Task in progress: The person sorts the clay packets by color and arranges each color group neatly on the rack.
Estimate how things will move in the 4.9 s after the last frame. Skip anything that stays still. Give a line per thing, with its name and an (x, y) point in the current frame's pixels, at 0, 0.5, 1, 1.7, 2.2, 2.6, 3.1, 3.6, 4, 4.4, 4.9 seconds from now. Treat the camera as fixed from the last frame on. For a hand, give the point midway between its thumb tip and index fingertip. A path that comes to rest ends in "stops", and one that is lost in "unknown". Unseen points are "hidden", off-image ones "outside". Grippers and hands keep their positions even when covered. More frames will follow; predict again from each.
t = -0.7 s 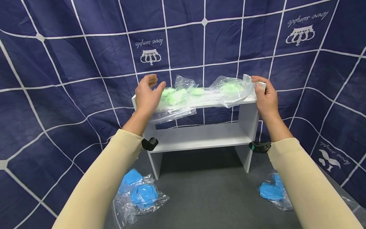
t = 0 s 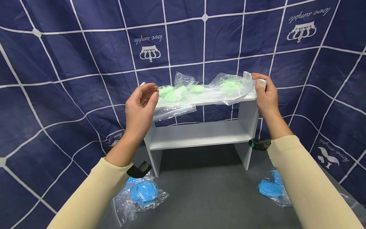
blue clay packet in clear bag: (144, 192) (144, 192) (144, 192) (144, 192) (144, 192) (144, 191) (145, 192) (145, 191) (150, 187) (155, 180) (163, 167)
left hand: (152, 88) (142, 118) (146, 151) (141, 180) (141, 191) (142, 195) (143, 196) (143, 195) (148, 189) (155, 183) (162, 169)

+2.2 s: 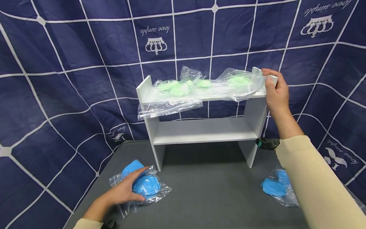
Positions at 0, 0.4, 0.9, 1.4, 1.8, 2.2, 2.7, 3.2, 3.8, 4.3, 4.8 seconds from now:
blue clay packet in clear bag: (147, 186) (148, 186) (148, 187) (149, 186) (153, 182) (159, 176) (168, 163) (173, 140) (176, 125) stops
left hand: (144, 186) (145, 190) (146, 190) (147, 190) (152, 184) (159, 179) (166, 165) (171, 140) (172, 125) stops

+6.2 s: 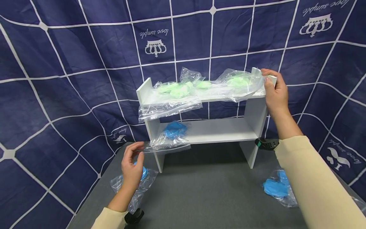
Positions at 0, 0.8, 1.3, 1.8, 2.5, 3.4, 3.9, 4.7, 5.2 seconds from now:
triangular blue clay packet in clear bag: (140, 172) (137, 172) (137, 172) (137, 173) (138, 173) (154, 176) (170, 183) (204, 163) (209, 131)
left hand: (139, 149) (133, 165) (134, 174) (132, 176) (131, 177) (150, 178) (168, 185) (203, 166) (206, 132)

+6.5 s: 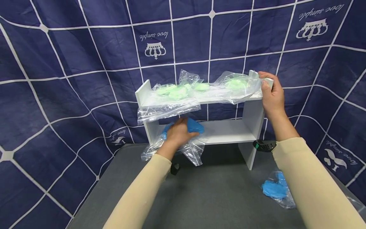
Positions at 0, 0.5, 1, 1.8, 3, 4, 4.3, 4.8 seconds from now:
left hand: (192, 124) (195, 125) (197, 131) (133, 74) (140, 90) stops
right hand: (262, 78) (262, 79) (262, 78) (262, 78) (264, 78) (265, 179) (270, 192) (270, 191)

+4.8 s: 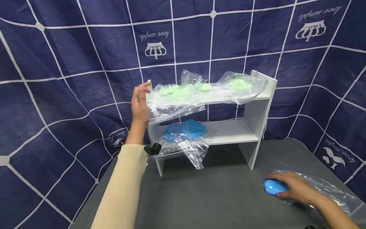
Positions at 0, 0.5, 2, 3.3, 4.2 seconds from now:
oblong blue clay packet in clear bag: (276, 186) (270, 182) (222, 131) (204, 128) (204, 129)
right hand: (272, 190) (266, 185) (218, 131) (200, 128) (214, 127)

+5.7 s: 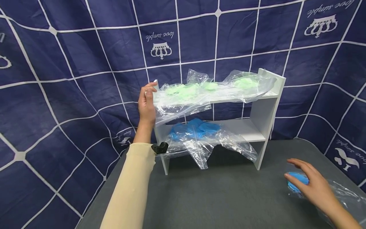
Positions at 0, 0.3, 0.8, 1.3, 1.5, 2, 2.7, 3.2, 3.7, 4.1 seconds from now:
blue clay packet in clear bag: (298, 181) (298, 181) (297, 182) (297, 182) (297, 182) (297, 180) (291, 162) (271, 149) (243, 133) (236, 124)
right hand: (287, 169) (293, 173) (298, 178) (298, 184) (298, 184) (298, 181) (291, 162) (272, 152) (245, 136) (237, 124)

